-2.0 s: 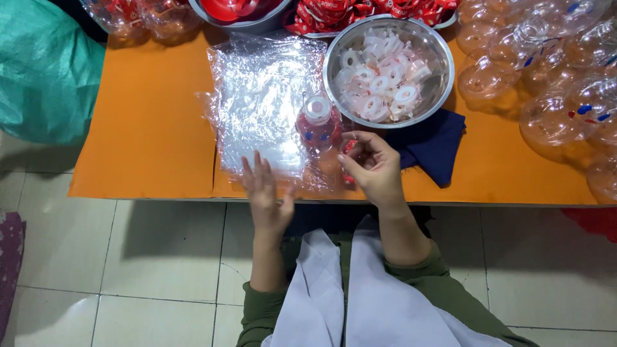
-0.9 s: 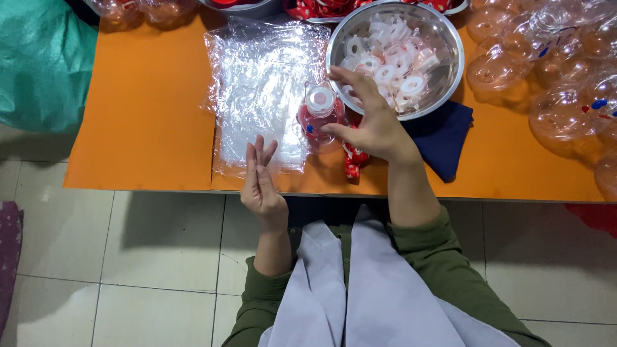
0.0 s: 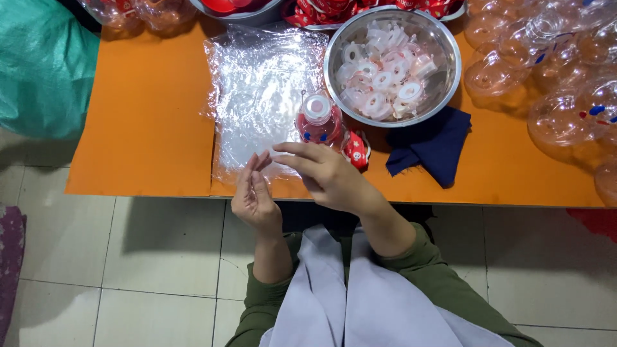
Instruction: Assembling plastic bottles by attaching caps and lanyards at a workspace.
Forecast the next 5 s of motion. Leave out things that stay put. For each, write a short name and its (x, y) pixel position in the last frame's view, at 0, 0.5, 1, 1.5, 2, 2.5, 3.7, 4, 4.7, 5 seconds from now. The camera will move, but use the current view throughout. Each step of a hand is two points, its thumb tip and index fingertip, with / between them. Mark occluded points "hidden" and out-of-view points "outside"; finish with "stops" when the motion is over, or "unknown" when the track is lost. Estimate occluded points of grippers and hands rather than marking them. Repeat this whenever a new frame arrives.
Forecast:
clear snowman bottle with red body: (319, 121) (319, 121) (319, 121) (315, 122) (347, 135) (324, 135) (325, 146) (321, 150) (331, 149) (332, 142)
clear plastic bag: (253, 168) (250, 184) (205, 156) (217, 151) (228, 146) (245, 148) (250, 151) (248, 154) (245, 147) (299, 145)
left hand: (255, 172)/(256, 155) (218, 190)/(209, 177) (218, 181)/(197, 175) (228, 164)/(207, 158) (244, 151)/(223, 143) (271, 159)/(263, 135) (282, 186)/(264, 153) (279, 191)/(260, 159) (326, 187)/(298, 166) (337, 182)/(336, 168)
right hand: (297, 170)/(272, 161) (282, 189)/(278, 174) (327, 133)/(338, 75) (309, 151)/(309, 101) (372, 138)/(391, 92) (375, 119)/(345, 116) (353, 169)/(358, 129) (336, 183)/(350, 124) (343, 185)/(365, 127) (342, 176)/(374, 126)

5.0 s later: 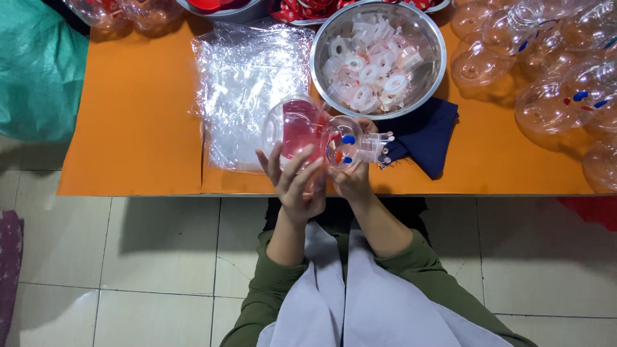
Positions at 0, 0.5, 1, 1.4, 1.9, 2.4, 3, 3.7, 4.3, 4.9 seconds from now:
clear snowman bottle with red body: (318, 136) (354, 123) (316, 139) (283, 137) (285, 136) (285, 133) (300, 131) (301, 111) (296, 105) (295, 102)
clear plastic bag: (284, 140) (339, 130) (313, 146) (272, 139) (278, 140) (287, 141) (305, 138) (301, 113) (295, 105) (295, 103)
left hand: (324, 175)/(322, 161) (332, 191)/(301, 173) (258, 163)/(278, 124) (235, 160)/(254, 130) (248, 153)/(264, 132) (278, 147)/(294, 133) (262, 164)/(301, 144) (277, 132)/(317, 122) (273, 129)/(310, 113) (273, 127)/(316, 116)
right hand: (329, 169)/(361, 119) (356, 156)/(403, 110) (329, 171)/(368, 121) (318, 169)/(337, 144) (316, 167)/(336, 144) (314, 166)/(329, 147) (320, 154)/(334, 133) (296, 113)/(297, 75) (310, 90)/(296, 53) (322, 70)/(309, 54)

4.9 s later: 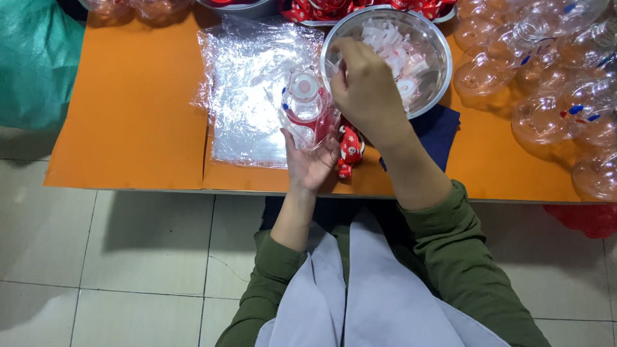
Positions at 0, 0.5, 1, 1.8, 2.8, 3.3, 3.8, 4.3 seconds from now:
right hand: (342, 74)/(331, 57) (327, 86)/(335, 65) (329, 93)/(336, 95) (334, 86)/(316, 44) (337, 77)/(321, 77) (359, 104)/(351, 115) (326, 95)/(325, 76) (366, 87)/(366, 81)

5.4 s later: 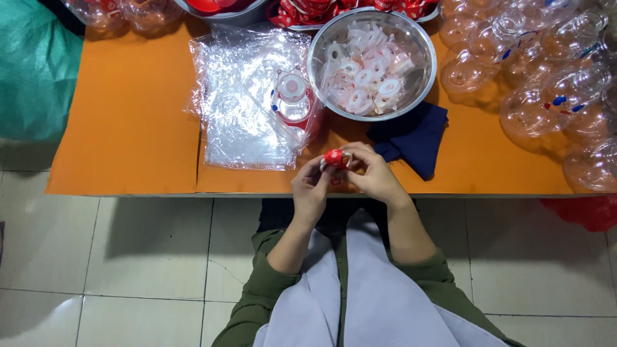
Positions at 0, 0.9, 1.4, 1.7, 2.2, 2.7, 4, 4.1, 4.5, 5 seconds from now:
clear snowman bottle with red body: (293, 100) (293, 100) (293, 100) (293, 100) (293, 100) (293, 100) (309, 129) (318, 142) (325, 149) (332, 161)
clear plastic bag: (297, 106) (297, 106) (294, 109) (292, 105) (289, 109) (288, 111) (324, 131) (334, 141) (339, 144) (339, 155)
red patterned lanyard: (335, 161) (320, 175) (295, 86) (284, 102) (284, 109) (287, 131) (331, 140) (341, 142) (352, 148) (361, 159)
left hand: (333, 168)/(327, 155) (306, 193)/(293, 172) (312, 140)/(291, 134) (308, 141)/(301, 142) (311, 145)/(311, 148) (309, 146)/(311, 154) (289, 156)/(272, 131) (292, 153)/(264, 122) (304, 120)/(307, 124) (296, 153)/(302, 129)
right hand: (342, 175)/(338, 157) (335, 176)/(341, 165) (319, 84)/(317, 70) (297, 101)/(305, 94) (299, 106)/(298, 101) (301, 121)/(302, 124) (365, 131)/(354, 127) (379, 129)/(360, 123) (381, 150)/(366, 112) (397, 124)/(374, 126)

